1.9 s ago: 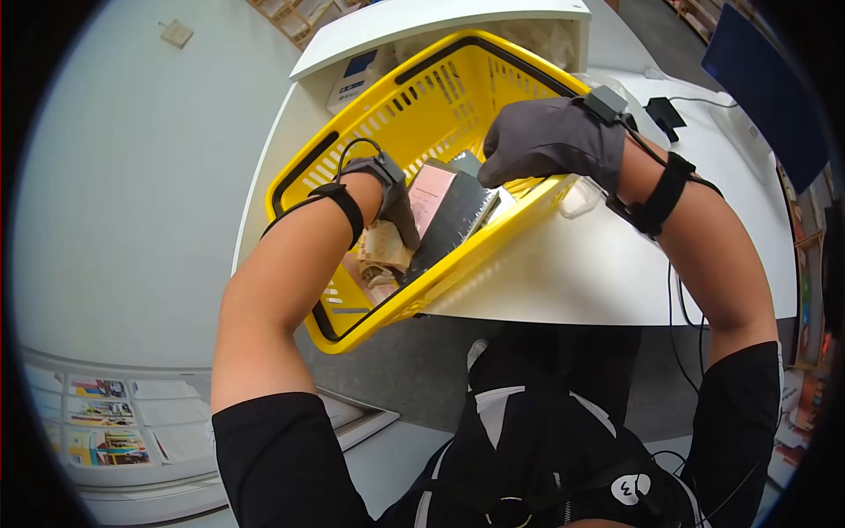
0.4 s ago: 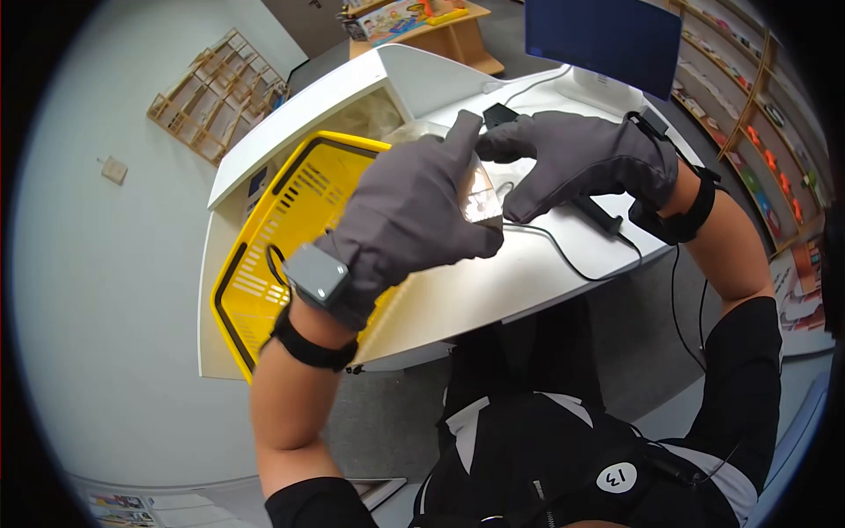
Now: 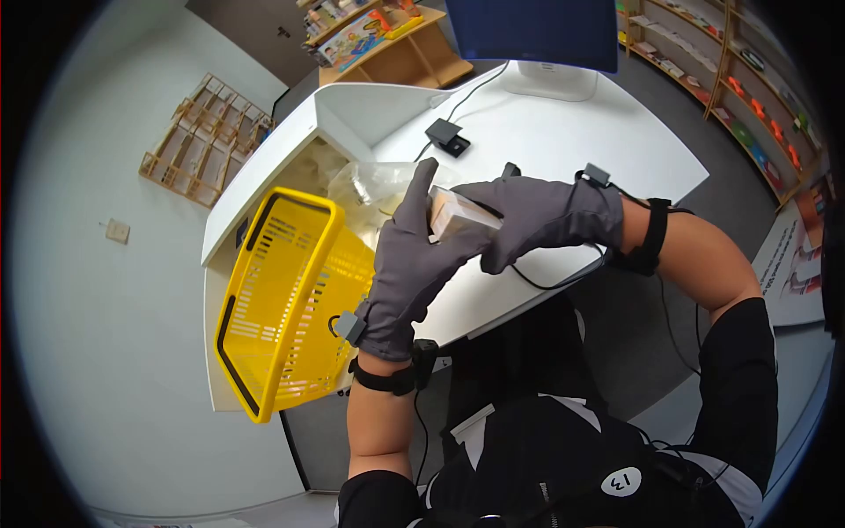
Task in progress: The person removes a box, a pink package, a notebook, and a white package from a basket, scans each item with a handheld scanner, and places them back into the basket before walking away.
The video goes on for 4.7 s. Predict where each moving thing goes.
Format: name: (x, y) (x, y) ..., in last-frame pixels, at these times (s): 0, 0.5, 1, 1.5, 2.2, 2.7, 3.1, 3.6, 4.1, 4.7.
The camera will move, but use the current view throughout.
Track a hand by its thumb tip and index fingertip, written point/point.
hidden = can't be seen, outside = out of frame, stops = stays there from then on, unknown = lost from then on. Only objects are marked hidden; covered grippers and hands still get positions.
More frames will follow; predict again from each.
small white and orange box: (461, 215) (462, 220) (453, 238) (458, 252) (446, 221) (436, 229) (449, 230) (451, 229) stops
black handheld barcode scanner: (511, 173) (511, 173) (511, 173) (511, 173) (511, 173) (504, 190) (522, 190) (522, 179) (502, 184) (490, 203)
left hand: (484, 236)/(436, 178) (464, 243)/(446, 193) (435, 248)/(435, 208) (457, 259)/(459, 209) (469, 243)/(411, 203) (449, 241)/(409, 203) (458, 243)/(424, 207) (457, 247)/(426, 216) (457, 246)/(426, 217) (454, 246)/(417, 220)
right hand: (494, 269)/(462, 224) (467, 260)/(465, 217) (521, 203)/(526, 156) (474, 280)/(459, 240) (432, 252)/(463, 238) (494, 227)/(521, 213) (537, 222)/(553, 210) (539, 198)/(542, 192) (513, 217)/(525, 212) (496, 250)/(512, 246)

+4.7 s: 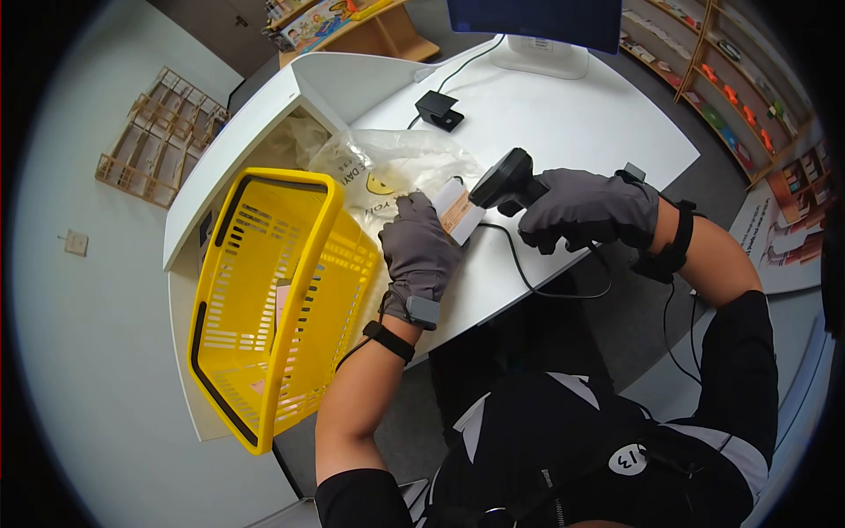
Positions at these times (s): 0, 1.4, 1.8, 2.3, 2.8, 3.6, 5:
black handheld barcode scanner: (510, 182) (513, 190) (513, 190) (515, 191) (516, 186) (516, 187) (478, 218)
left hand: (455, 231)/(413, 203) (456, 233)/(410, 200) (460, 232)/(410, 200) (463, 232)/(409, 200) (458, 231)/(409, 199) (457, 228)/(409, 199) (252, 323)/(234, 315)
right hand: (526, 234)/(534, 229) (531, 240)/(531, 237) (530, 241)/(532, 235) (530, 239)/(532, 233) (532, 234)/(535, 229) (532, 236)/(533, 227) (503, 256)/(498, 241)

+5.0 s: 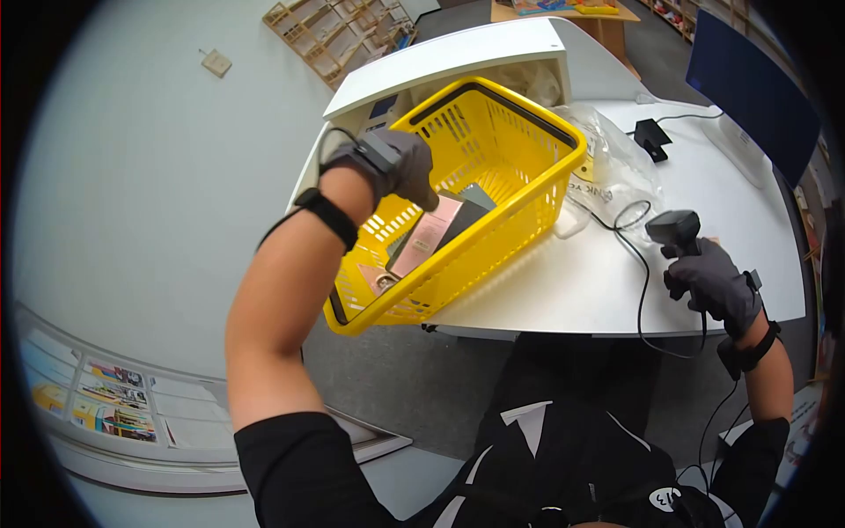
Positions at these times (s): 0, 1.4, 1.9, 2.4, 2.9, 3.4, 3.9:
black handheld barcode scanner: (676, 234) (693, 242) (692, 243) (690, 244) (696, 230) stops
long flat pink package: (425, 238) (425, 238) (434, 220) (548, 88) (636, 233) (647, 221) (641, 218)
left hand: (430, 200)/(408, 183) (444, 240)/(427, 212) (432, 224)/(421, 203) (545, 51)/(531, 46) (633, 204)/(616, 222) (640, 190)/(622, 207) (634, 188)/(616, 204)
right hand: (676, 270)/(669, 259) (694, 260)/(684, 259) (692, 263)/(681, 265) (686, 264)/(676, 263) (691, 264)/(682, 250) (691, 280)/(684, 266) (691, 276)/(686, 266)

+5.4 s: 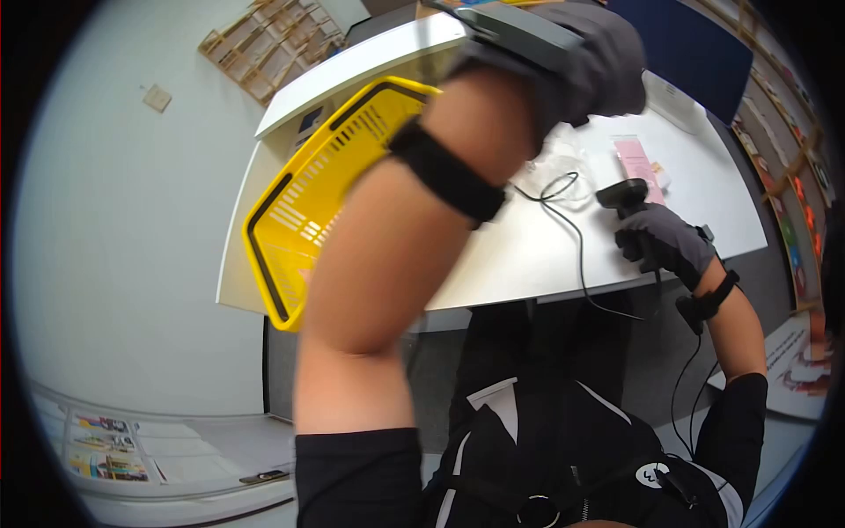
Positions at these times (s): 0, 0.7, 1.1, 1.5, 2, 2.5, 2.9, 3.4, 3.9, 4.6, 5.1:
black handheld barcode scanner: (625, 199) (589, 205) (599, 206) (596, 206) (596, 205) stops
black notebook with white label: (380, 226) (380, 226) (329, 240) (335, 237) (319, 238) (288, 202) (296, 191) (327, 178) (331, 175) (336, 176) (339, 178)
left hand: (604, 64)/(599, 70) (348, 222)/(358, 202) (369, 216)/(401, 201) (371, 211)/(404, 199) (362, 224)/(388, 216) (337, 191)/(347, 170) (337, 175)/(337, 155) (349, 180)/(339, 164) stops
right hand: (623, 233)/(620, 236) (600, 226)/(591, 237) (612, 223)/(609, 243) (609, 217)/(603, 236) (607, 218)/(599, 235) (605, 219)/(593, 236) (609, 217)/(599, 234) (606, 215)/(589, 226) (598, 222)/(584, 236) stops

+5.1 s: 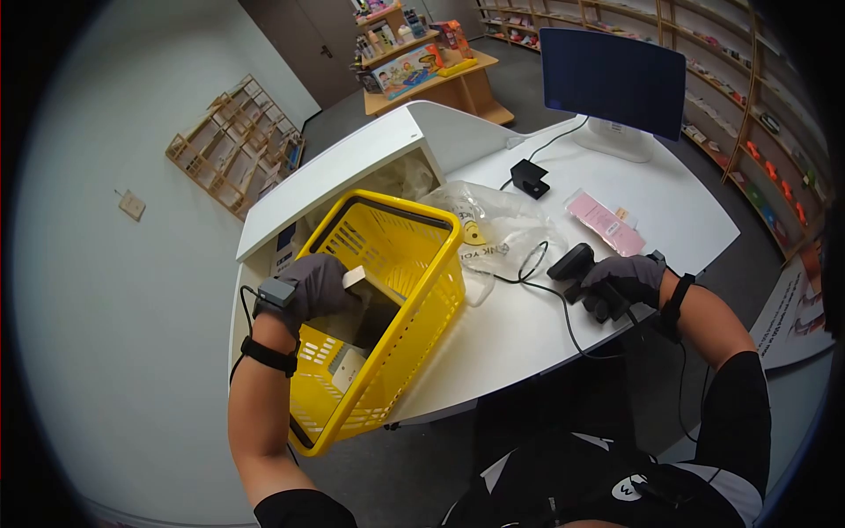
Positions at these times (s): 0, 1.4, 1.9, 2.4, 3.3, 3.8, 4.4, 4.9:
black handheld barcode scanner: (573, 268) (618, 246) (610, 257) (596, 274) (578, 270) (613, 293) (581, 311) (583, 306)
black notebook with white label: (360, 313) (558, 338) (533, 335) (538, 324) (535, 326) (529, 327) (615, 241) (691, 221)
left hand: (355, 306)/(341, 288) (524, 356)/(537, 330) (496, 357)/(502, 337) (502, 339)/(513, 318) (506, 343)/(513, 322) (496, 351)/(503, 325) (568, 263)/(577, 230) (663, 209)/(668, 195)
right hand: (586, 281)/(573, 298) (628, 282)/(620, 274) (643, 275)/(637, 264) (632, 288)/(625, 277) (616, 282)/(608, 274) (642, 315)/(633, 308) (599, 321)/(585, 319) (600, 320)/(592, 326)

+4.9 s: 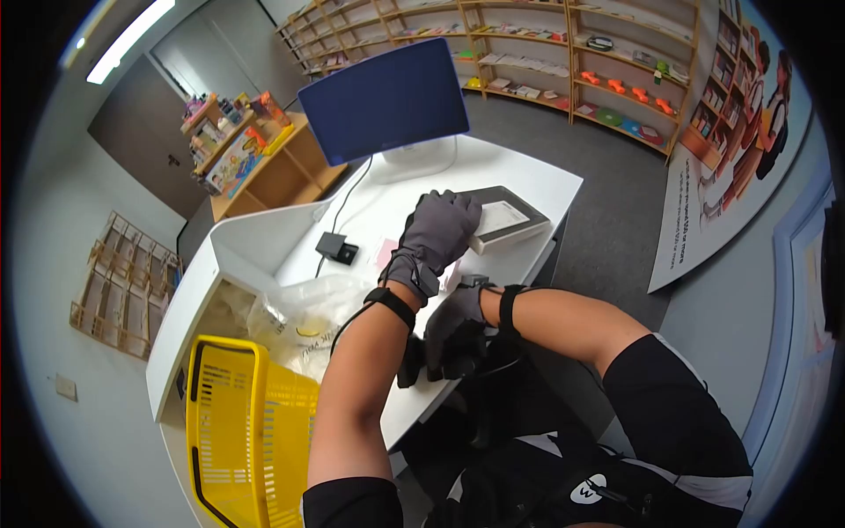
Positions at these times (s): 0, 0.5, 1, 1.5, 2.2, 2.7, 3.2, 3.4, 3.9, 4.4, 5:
black handheld barcode scanner: (412, 360) (414, 357) (416, 355) (414, 350) (419, 343) (411, 349) (415, 343) (418, 343) (387, 353) (397, 321) (392, 345)
white carded blister package: (260, 481) (260, 481) (260, 481) (260, 481) (265, 489) (257, 469) (226, 445) (210, 453) (237, 492) (339, 411) (372, 414)
left hand: (460, 223)/(462, 205) (464, 210)/(458, 215) (336, 234)/(321, 222) (248, 460)/(242, 449) (262, 477)/(258, 465) (250, 451)/(248, 441) (220, 439)/(214, 434) (206, 449)/(200, 449) (237, 467)/(238, 477) (333, 405)/(329, 406) (351, 410)/(354, 412)
right hand: (432, 366)/(434, 370) (426, 358)/(429, 361) (439, 356)/(438, 368) (436, 355)/(433, 366) (435, 344)/(432, 354) (428, 350)/(422, 360) (435, 343)/(424, 354) (440, 349)/(427, 355) (417, 373)/(409, 367) (427, 349)/(419, 332) (427, 358)/(423, 346)

